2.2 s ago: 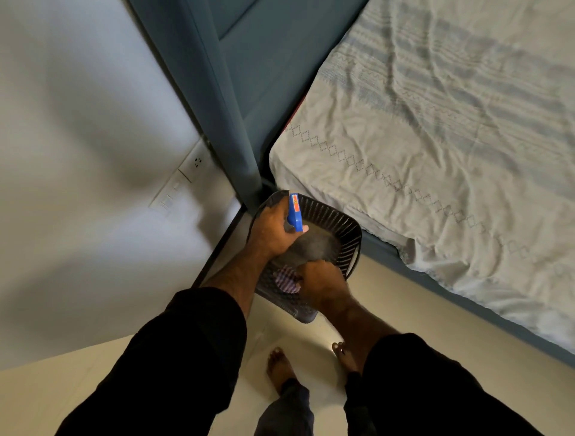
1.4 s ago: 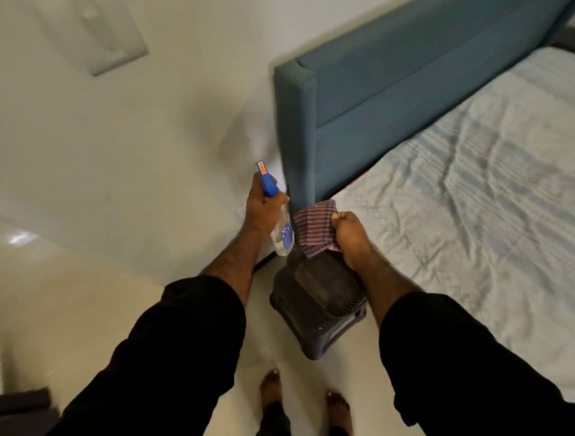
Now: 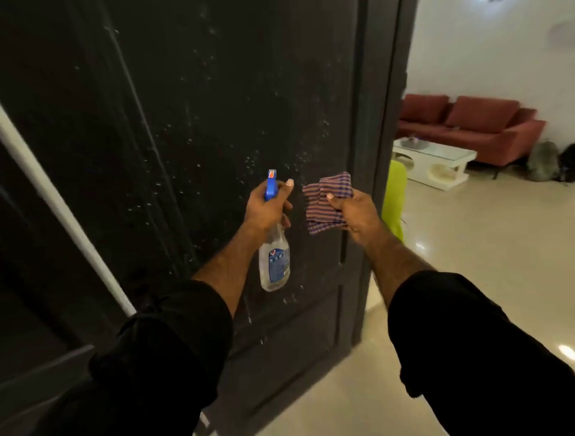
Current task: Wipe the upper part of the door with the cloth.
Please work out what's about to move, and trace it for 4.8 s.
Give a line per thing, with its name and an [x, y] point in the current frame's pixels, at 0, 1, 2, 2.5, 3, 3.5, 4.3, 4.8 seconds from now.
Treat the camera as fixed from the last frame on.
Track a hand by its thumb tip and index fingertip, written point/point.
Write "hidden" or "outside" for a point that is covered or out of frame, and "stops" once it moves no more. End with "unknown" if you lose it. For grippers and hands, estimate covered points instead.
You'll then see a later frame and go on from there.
clear spray bottle with blue nozzle: [274, 241] outside outside outside outside outside outside outside
purple checked cloth: [327, 203] outside outside outside outside outside outside outside
left hand: [290, 180]/[284, 189] outside outside outside outside outside outside outside
right hand: [326, 199]/[323, 192] outside outside outside outside outside outside outside

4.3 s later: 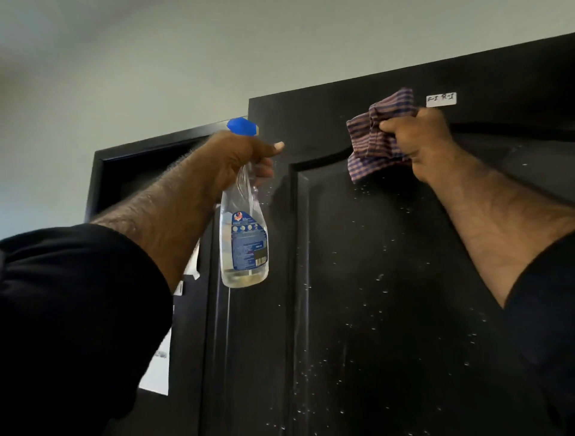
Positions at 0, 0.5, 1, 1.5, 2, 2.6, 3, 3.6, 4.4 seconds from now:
clear spray bottle with blue nozzle: [243, 211] [296, 210] [430, 188] [483, 178] [483, 169] [484, 165] [447, 173] [367, 172] [243, 198]
purple checked cloth: [380, 135] [439, 116] outside outside [568, 116] outside [541, 92] [438, 117] [335, 107]
left hand: [283, 151]/[267, 155] [323, 120]/[311, 144] [466, 91]/[445, 121] [531, 78]/[503, 112] [536, 66]/[505, 102] [533, 62]/[504, 99] [495, 76]/[463, 107] [394, 84]/[379, 115] [255, 122]/[246, 145]
right hand: [381, 125]/[384, 116] [469, 101]/[478, 87] [551, 116]/outside outside [546, 137]/[536, 102] outside [516, 105]/[517, 70] [425, 133]/[413, 107] [308, 117]/[325, 92]

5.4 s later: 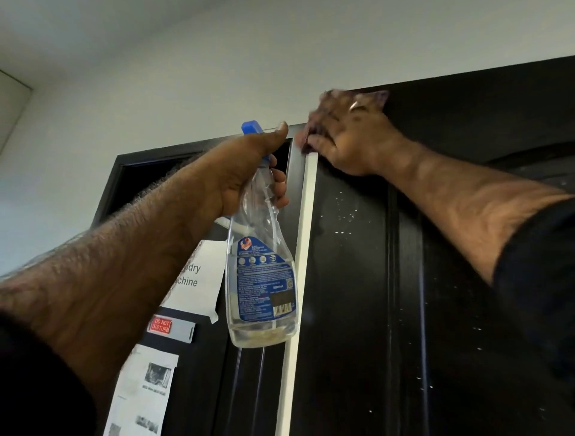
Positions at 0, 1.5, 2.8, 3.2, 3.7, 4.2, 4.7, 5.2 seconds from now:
clear spray bottle with blue nozzle: [259, 240] [280, 261] [531, 277] outside outside outside outside outside
purple checked cloth: [337, 119] [399, 184] outside outside outside outside outside outside
left hand: [291, 132]/[278, 163] [315, 145]/[305, 175] outside/[558, 176] outside outside outside outside outside
right hand: [310, 138]/[314, 109] [395, 199]/[400, 160] outside outside outside outside outside outside

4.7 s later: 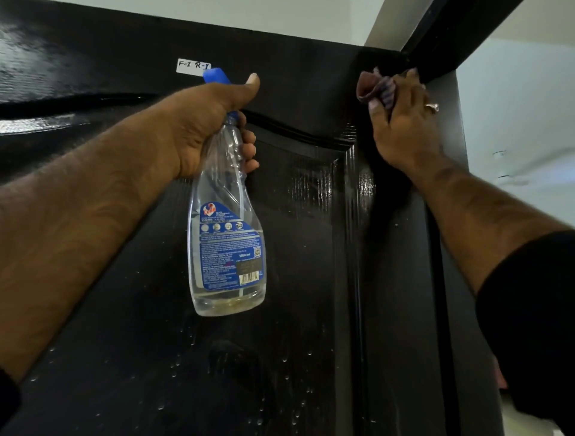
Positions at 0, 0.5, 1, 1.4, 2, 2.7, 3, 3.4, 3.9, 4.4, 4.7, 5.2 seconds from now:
clear spray bottle with blue nozzle: [224, 203] [264, 234] [230, 264] [198, 297] [92, 284] [71, 261] [14, 265] outside outside outside outside outside
purple checked cloth: [391, 93] [379, 234] [356, 222] [287, 238] [314, 169] [298, 158] [246, 159] [177, 124] outside outside outside outside
left hand: [266, 82]/[249, 122] [300, 114]/[286, 153] [262, 138]/[251, 174] [230, 171]/[215, 198] [141, 145]/[123, 173] [117, 123]/[95, 152] [67, 129]/[38, 157] outside outside outside outside outside
right hand: [373, 106]/[401, 79] [363, 262]/[368, 216] [349, 242]/[350, 197] [280, 265]/[279, 219] [296, 178]/[319, 157] [272, 159]/[313, 140] [227, 171]/[253, 134] [133, 129]/[178, 105] outside outside/[28, 141] outside outside

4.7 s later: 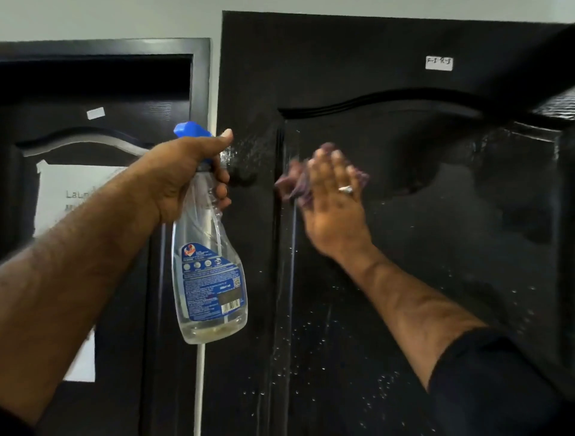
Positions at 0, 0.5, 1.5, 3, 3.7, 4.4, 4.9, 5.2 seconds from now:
clear spray bottle with blue nozzle: [206, 242] [223, 259] [314, 257] [496, 259] [514, 283] [467, 291] [380, 295] [288, 300]
purple checked cloth: [317, 178] [301, 192] [501, 165] [542, 222] outside [543, 239] [429, 239] [375, 177]
left hand: [235, 137]/[221, 160] [253, 157]/[238, 178] [347, 164]/[332, 185] [531, 165]/[519, 187] [542, 188]/[528, 209] [487, 196]/[474, 219] [386, 216]/[381, 223] [301, 223]/[296, 232]
right hand: [304, 195]/[320, 157] [301, 210]/[298, 175] [465, 181]/[499, 161] [527, 238]/[544, 206] outside [526, 257]/[545, 225] [424, 251]/[423, 219] [358, 197]/[372, 163]

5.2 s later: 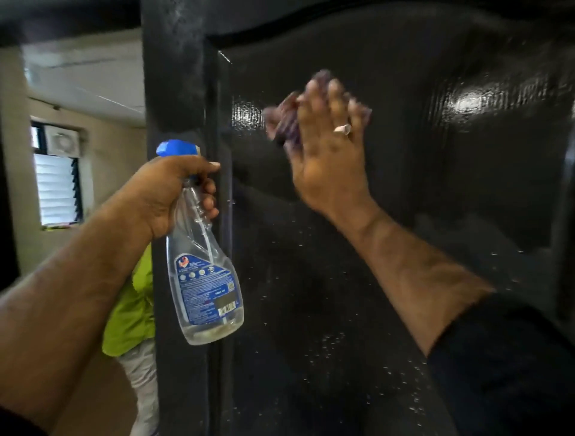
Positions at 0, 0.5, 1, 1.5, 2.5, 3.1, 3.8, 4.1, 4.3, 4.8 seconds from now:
clear spray bottle with blue nozzle: [199, 251] [139, 240] [138, 225] [140, 223] [68, 255] [5, 258] [31, 274] [47, 276] [54, 275] [110, 274]
purple checked cloth: [313, 112] [235, 100] [220, 113] [218, 105] [161, 160] [163, 204] [179, 156] [183, 245] [206, 159] [215, 175]
left hand: [218, 169]/[209, 178] [155, 166]/[143, 170] [154, 152]/[145, 153] [153, 152]/[146, 153] [92, 180]/[101, 182] [23, 168]/[32, 175] [49, 191]/[76, 189] [69, 188]/[81, 191] [83, 189]/[87, 195] [134, 192]/[133, 196]
right hand: [292, 138]/[309, 94] [219, 139]/[224, 97] [214, 137]/[219, 99] [215, 134]/[217, 91] [164, 196]/[144, 157] [178, 213]/[146, 180] [173, 175]/[173, 132] [204, 243]/[167, 212] [205, 180]/[208, 139] [222, 189]/[218, 154]

